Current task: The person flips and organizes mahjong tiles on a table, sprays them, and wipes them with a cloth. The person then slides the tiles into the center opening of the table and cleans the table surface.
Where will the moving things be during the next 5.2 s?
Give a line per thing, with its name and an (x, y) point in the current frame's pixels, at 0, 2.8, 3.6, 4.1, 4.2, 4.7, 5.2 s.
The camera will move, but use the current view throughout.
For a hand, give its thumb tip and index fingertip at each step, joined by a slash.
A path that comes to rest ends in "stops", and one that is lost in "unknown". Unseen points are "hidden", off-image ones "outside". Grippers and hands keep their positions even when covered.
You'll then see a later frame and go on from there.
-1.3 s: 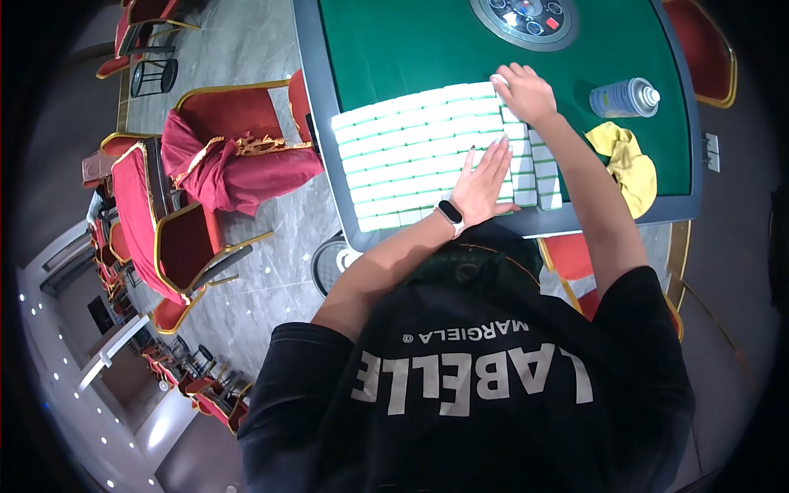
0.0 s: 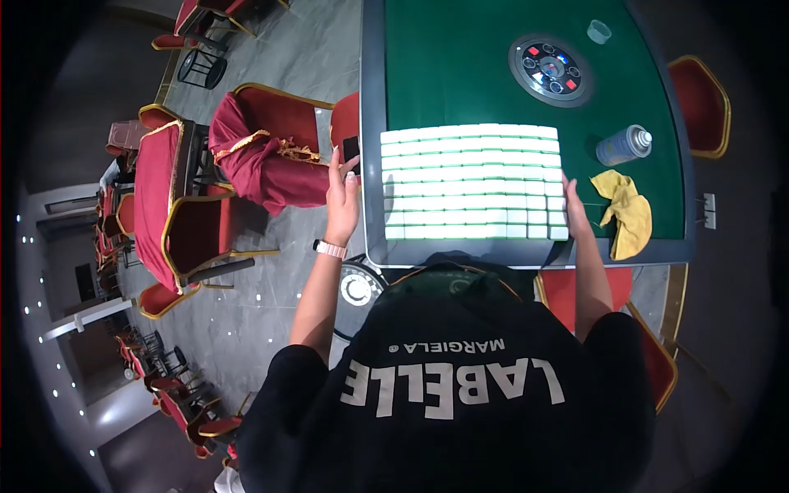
right hand: (568, 174)/(555, 163) (560, 244)/(562, 231) stops

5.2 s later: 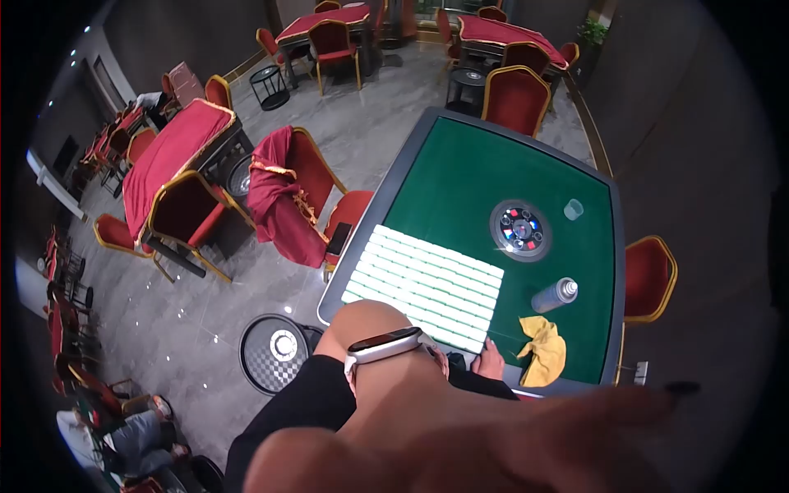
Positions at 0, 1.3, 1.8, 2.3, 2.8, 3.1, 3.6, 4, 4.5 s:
blue spray can: (555, 295) (556, 298) (537, 318) (492, 322) (449, 306) (419, 317) (541, 317) (559, 306) (557, 308)
left hand: outside (146, 459)/(124, 464) (179, 389)/(145, 363) (469, 360)/(472, 309) (427, 333)/(431, 302) (298, 319)/(297, 307) (307, 328)/(309, 320) (344, 313)/(346, 302) (331, 334)/(332, 327)
right hand: (477, 353)/(481, 343) (553, 294)/(576, 291) (576, 323)/(579, 292) (544, 323)/(562, 282) (439, 283)/(448, 251) (388, 316)/(375, 293) (537, 293)/(555, 273) (560, 293)/(591, 289) (526, 351)/(541, 344)

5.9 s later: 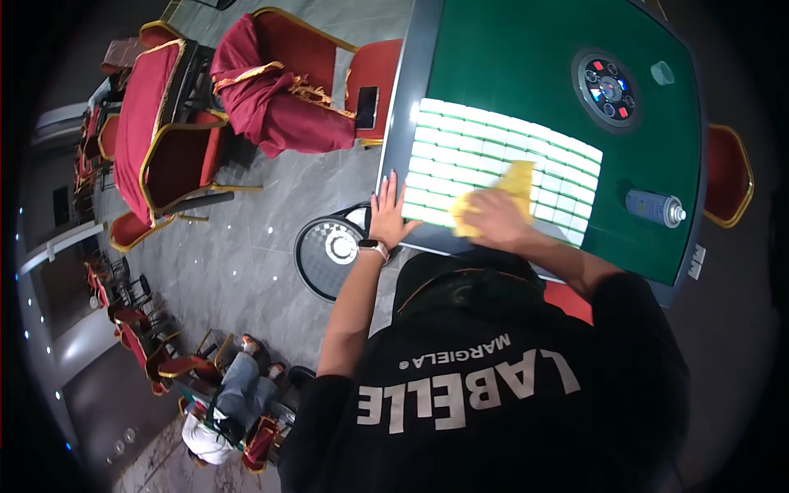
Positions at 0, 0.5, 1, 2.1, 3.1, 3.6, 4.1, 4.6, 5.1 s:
yellow cloth: (496, 200) (548, 215) (435, 191) (480, 151) (583, 196) (586, 178) (583, 184) (507, 145) (468, 139)
left hand: (419, 222)/(404, 181) (422, 235)/(405, 181) (416, 233)/(406, 192) (367, 195)/(376, 206) (400, 152)/(391, 129) (409, 168)/(401, 147) (397, 110)/(410, 106) (424, 84)/(451, 105) (424, 79)/(446, 100)
right hand: (474, 239)/(464, 217) (514, 245)/(509, 230) (387, 208)/(387, 199) (437, 175)/(431, 166) (571, 213)/(576, 191) (573, 189)/(577, 169) (578, 204)/(580, 184) (464, 174)/(458, 153) (466, 179)/(456, 154)

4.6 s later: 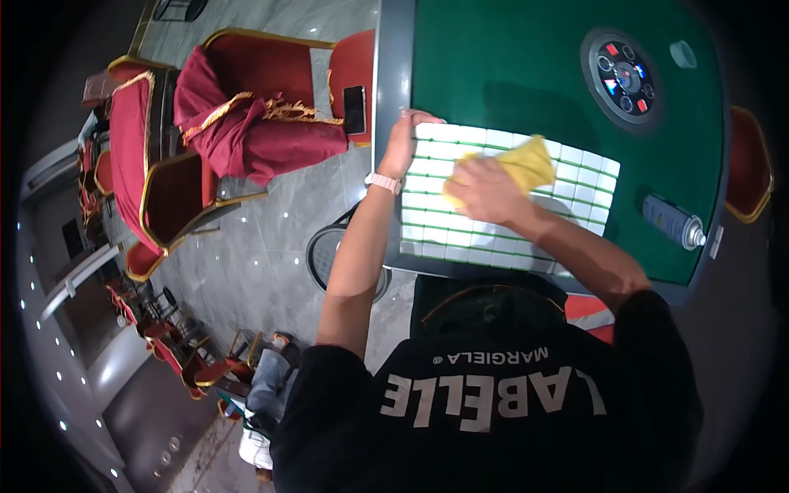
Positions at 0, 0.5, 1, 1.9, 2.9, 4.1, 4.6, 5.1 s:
yellow cloth: (508, 171) (442, 162) (575, 172) (512, 141) (425, 145) (623, 238) stops
left hand: (403, 107)/(439, 125) (402, 101)/(432, 119) (392, 142)/(408, 126) (405, 146)/(404, 124) (416, 215)/(396, 197) (524, 201)/(509, 166) unknown
right hand: (460, 209)/(451, 187) (463, 215)/(448, 194) (592, 204)/(598, 185) (524, 165)/(528, 145) (401, 196)/(404, 180) (625, 151)/(635, 130) (620, 115)/(647, 104) (652, 228)/(665, 214)

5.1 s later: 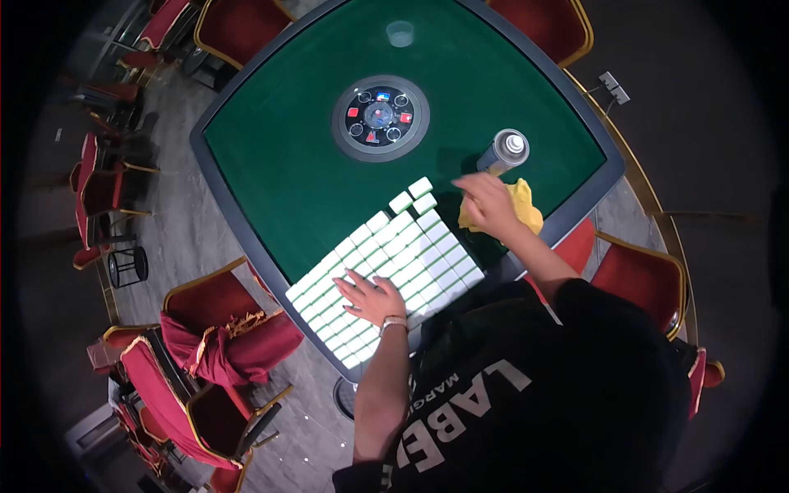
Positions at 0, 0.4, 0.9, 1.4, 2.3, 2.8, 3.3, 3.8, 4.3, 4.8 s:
white and green mahjong tiles: (383, 276) (383, 276) (383, 276) (382, 276) (369, 286) (370, 280) (371, 268) (371, 265) (359, 245) (351, 217)
yellow cloth: (512, 208) (495, 207) stops
left hand: (376, 279)/(348, 271) (377, 281)/(349, 274) (356, 357)/(323, 361) (327, 341)/(312, 334) (265, 298)/(283, 273) (271, 301)/(294, 287) (269, 308)/(292, 295) (268, 306)/(292, 295) (266, 289)/(283, 269) (269, 211)/(282, 190)
right hand: (462, 197)/(456, 177) (493, 234)/(490, 202) (489, 263)/(490, 227) (428, 176)/(424, 162) (475, 189)/(449, 184) (504, 206)/(486, 204) (466, 218)/(457, 205) (467, 206)/(468, 197) (455, 157)/(453, 155) (450, 117)/(452, 115)

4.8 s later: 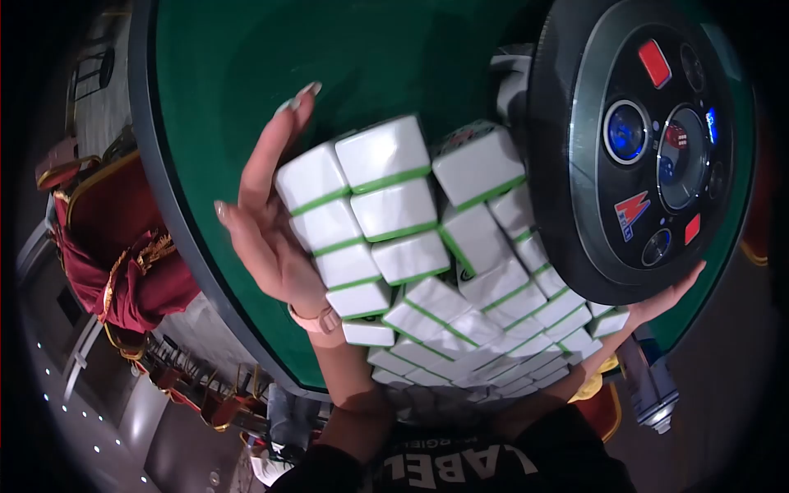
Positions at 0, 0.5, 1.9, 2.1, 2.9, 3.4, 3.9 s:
white and green mahjong tiles: (450, 290) (501, 297) (504, 347) (513, 345) (576, 259) hidden hidden
left hand: (211, 213)/(286, 113) outside (425, 441)/(385, 386) (423, 427)/(390, 367) (510, 314)/(464, 193) (592, 238)/(542, 98) (531, 314)/(533, 260)
right hand: (698, 265)/(692, 237) (712, 228)/(713, 209) (519, 432)/(547, 396) (537, 424)/(566, 384) (654, 322)/(671, 283) (687, 280)/(702, 230) (600, 360)/(631, 346)

